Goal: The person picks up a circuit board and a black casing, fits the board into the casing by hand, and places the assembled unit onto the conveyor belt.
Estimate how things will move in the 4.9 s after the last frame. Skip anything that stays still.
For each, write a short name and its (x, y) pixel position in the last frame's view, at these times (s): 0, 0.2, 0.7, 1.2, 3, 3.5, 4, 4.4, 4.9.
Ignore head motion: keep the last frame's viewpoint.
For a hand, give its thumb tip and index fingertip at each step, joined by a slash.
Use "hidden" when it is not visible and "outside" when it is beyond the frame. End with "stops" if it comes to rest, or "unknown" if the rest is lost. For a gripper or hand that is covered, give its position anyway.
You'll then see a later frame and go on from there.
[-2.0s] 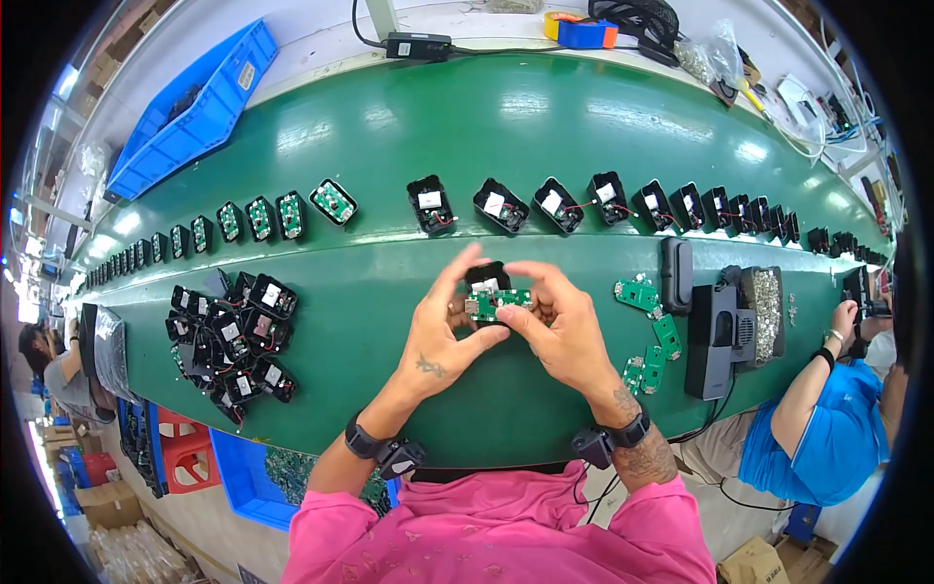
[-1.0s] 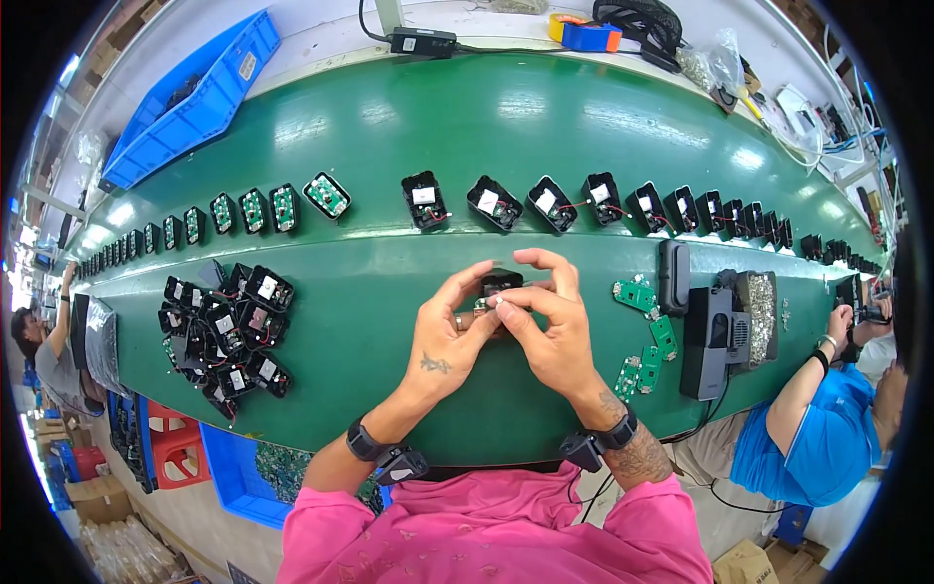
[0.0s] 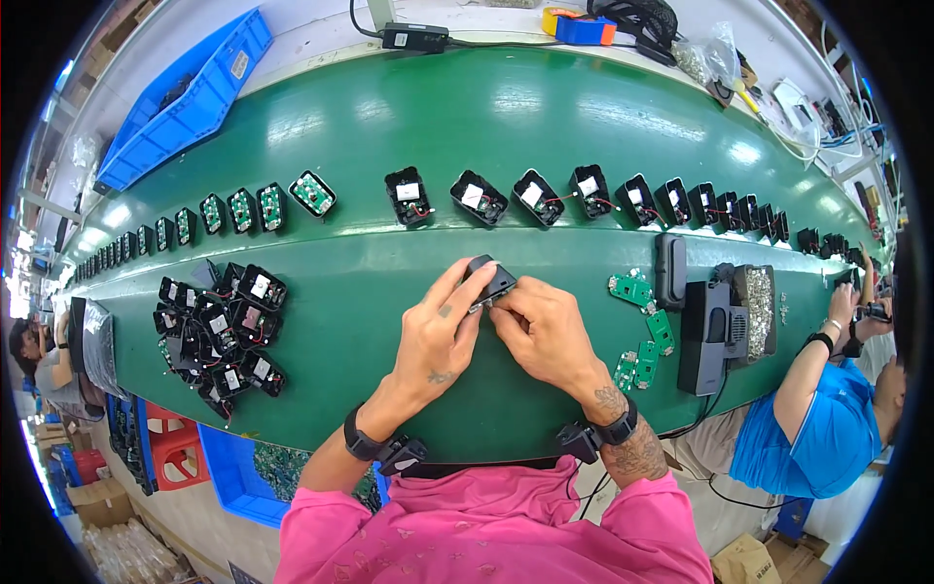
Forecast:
black plastic casing: (490, 279) (488, 279) (492, 276) (497, 282) (519, 282) (519, 282) (527, 286) (532, 286) (386, 216)
green circuit board: (493, 296) (493, 296) (495, 291) (511, 289) (520, 287) (519, 285) (527, 287) (532, 287) (388, 216)
left hand: (474, 306)/(486, 261) (476, 308)/(490, 264) (490, 308)/(478, 250) (500, 313)/(497, 256) (505, 274)/(505, 245) (509, 274)/(508, 246) (511, 275)/(515, 260) (517, 275)/(519, 257) (369, 205)/(374, 193)
right hand: (500, 311)/(503, 310) (497, 311)/(501, 309) (512, 288)/(516, 288) (514, 294)/(516, 312) (526, 289)/(538, 305) (526, 288)/(534, 282) (534, 289)/(532, 251) (535, 287)/(529, 242) (534, 292)/(532, 252)

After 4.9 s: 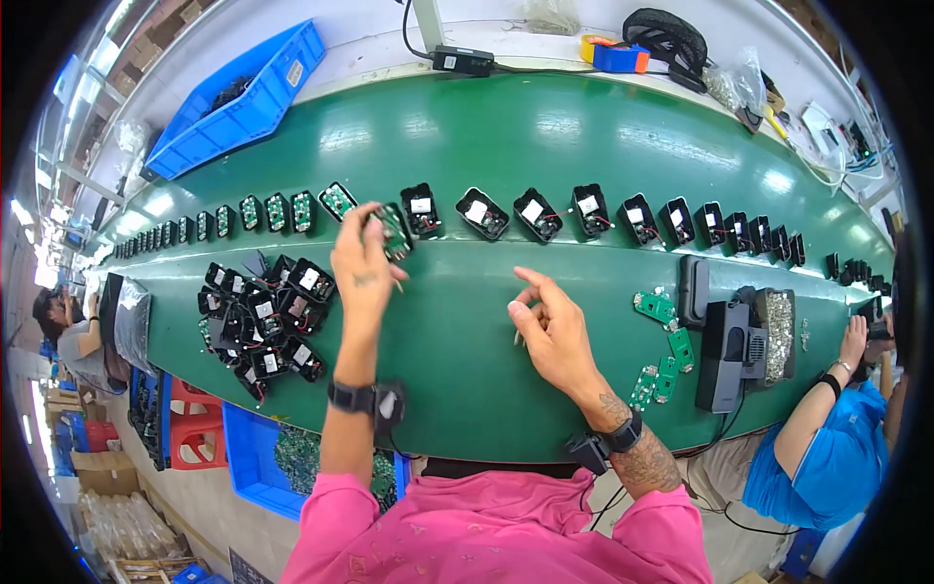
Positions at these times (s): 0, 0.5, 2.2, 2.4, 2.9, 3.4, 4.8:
black plastic casing: (388, 232) hidden (365, 190) stops
green circuit board: (390, 232) hidden (365, 189) stops
black plastic casing: (420, 210) (420, 210) (496, 274) (496, 280) (498, 282) (511, 290) (545, 307)
green circuit board: (652, 307) (652, 307) (652, 307) (652, 307) (561, 310) (540, 297) (545, 320)
left hand: (377, 221)/(383, 210) (389, 219)/(379, 166) (516, 286)/(523, 283) (511, 283)/(521, 280) (517, 292)/(527, 284) (525, 309)/(536, 297) (550, 325)/(556, 283)
right hand: (516, 309)/(519, 272) (609, 290)/(611, 262) (618, 296)/(615, 284) (602, 331)/(606, 286) (556, 311)/(551, 282) (557, 297)/(552, 275) (547, 316)/(542, 304)

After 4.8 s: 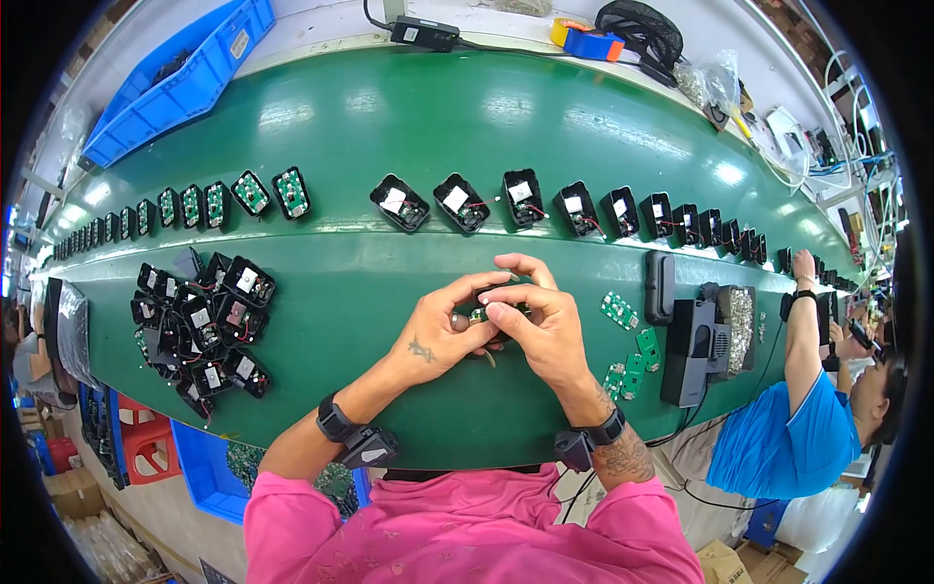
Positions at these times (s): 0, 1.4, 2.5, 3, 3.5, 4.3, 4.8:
black plastic casing: (490, 304) (480, 284) (489, 285) (495, 286) (498, 285) (504, 301) (504, 290)
green circuit board: (490, 312) (492, 294) (501, 297) (508, 299) (512, 297) (525, 307) (508, 310)
left hand: (495, 320)/(501, 275) (485, 308)/(490, 256) (489, 313)/(504, 261) (495, 313)/(509, 260) (498, 312)/(513, 260) (511, 323)/(515, 265) (492, 308)/(499, 246)
right hand: (493, 312)/(487, 298) (506, 308)/(509, 305) (515, 311)/(520, 307) (520, 316)/(523, 313) (517, 315)/(521, 312) (535, 299)/(533, 323) (517, 313)/(523, 333)

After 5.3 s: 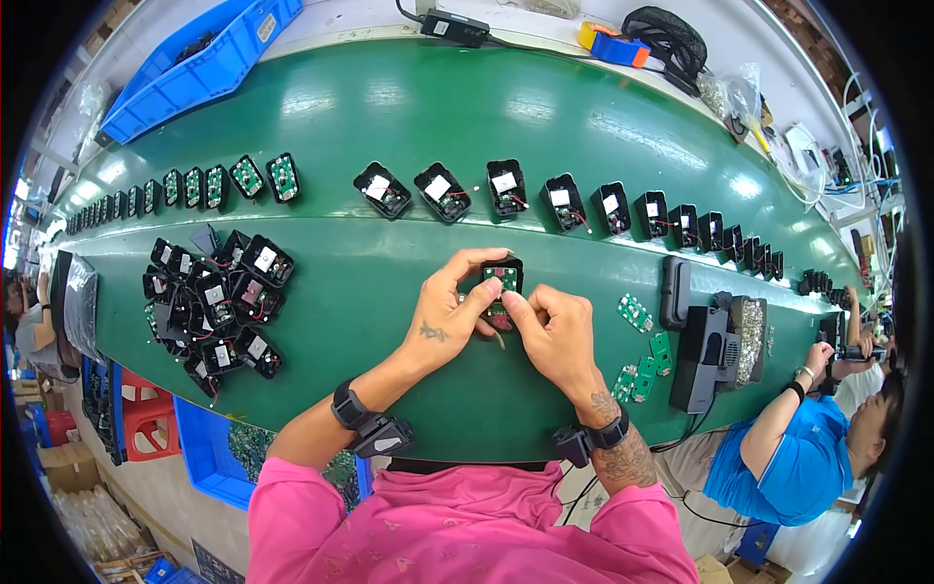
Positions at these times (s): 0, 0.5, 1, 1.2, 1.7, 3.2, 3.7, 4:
black plastic casing: (501, 289) (504, 288) (505, 288) (505, 287) (511, 287) (309, 181) (321, 176) (336, 169)
green circuit board: (501, 292) (504, 290) (506, 289) (506, 289) (511, 287) (309, 181) (322, 175) (337, 167)
black plastic casing: (382, 190) (382, 190) (382, 190) (382, 190) (382, 190) (382, 190) (438, 315) (493, 315)
left hand: (499, 285)/(503, 251) (496, 278)/(502, 256) (498, 278)/(499, 255) (497, 276)/(500, 255) (500, 276)/(507, 254) (305, 175)/(307, 158) (307, 169)/(303, 152) (434, 315)/(440, 233)
right hand: (512, 300)/(529, 315) (514, 297)/(522, 249) (516, 297)/(522, 252) (517, 296)/(521, 251) (519, 296)/(523, 250) (410, 245)/(406, 184) (420, 327)/(425, 292) (452, 333)/(463, 324)

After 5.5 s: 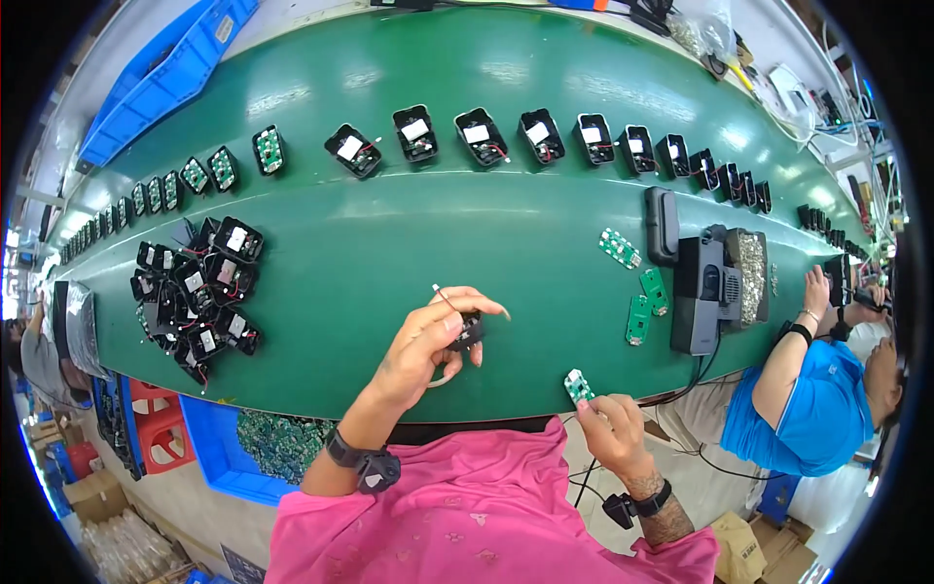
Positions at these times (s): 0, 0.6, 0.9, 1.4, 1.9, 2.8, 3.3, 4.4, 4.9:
black plastic casing: (464, 330) (477, 277) (460, 262) (464, 241) (449, 220) (483, 245) (489, 245) (495, 246) (486, 229)
green circuit board: (579, 388) (468, 227) (472, 222) (472, 241) (472, 242) (484, 264) (488, 263) (487, 268) (494, 250)
left hand: (454, 315)/(490, 310) (491, 254)/(511, 285) (478, 242)/(504, 278) (485, 268)/(481, 233) (478, 268)/(459, 198) (491, 281)/(494, 225) (499, 277)/(499, 228) (493, 278)/(498, 226) (487, 269)/(482, 213)
right hand: (587, 410)/(581, 404) (500, 228)/(490, 218) (506, 233)/(495, 217) (504, 264)/(493, 247) (506, 269)/(496, 251) (498, 271)/(493, 250) (497, 276)/(495, 265) (509, 270)/(493, 262) (512, 265)/(514, 261)

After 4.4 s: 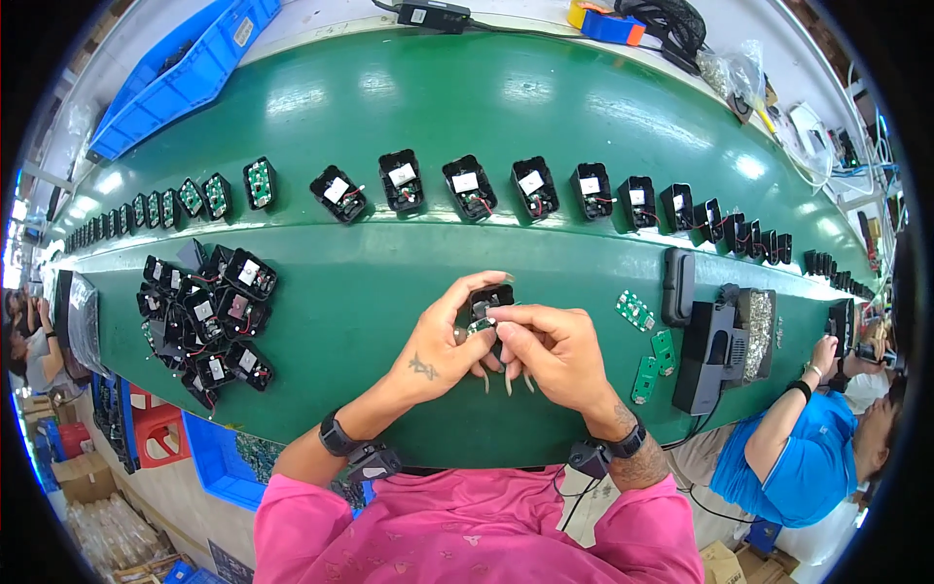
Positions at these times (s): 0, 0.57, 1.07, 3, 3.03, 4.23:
black plastic casing: (490, 308) (481, 291) (489, 302) (497, 291) (503, 294) (510, 291)
green circuit board: (483, 326) (492, 307) (497, 319) (504, 306) (503, 312) (512, 318)
left hand: (490, 333)/(500, 277) (484, 323)/(483, 264) (484, 336)/(507, 282) (500, 328)/(493, 269) (503, 331)/(497, 269) (490, 311)/(500, 262)
right hand: (506, 329)/(491, 318) (510, 322)/(512, 319) (514, 333)/(517, 330) (523, 303)/(530, 296) (524, 304)/(529, 300) (516, 326)/(524, 342)

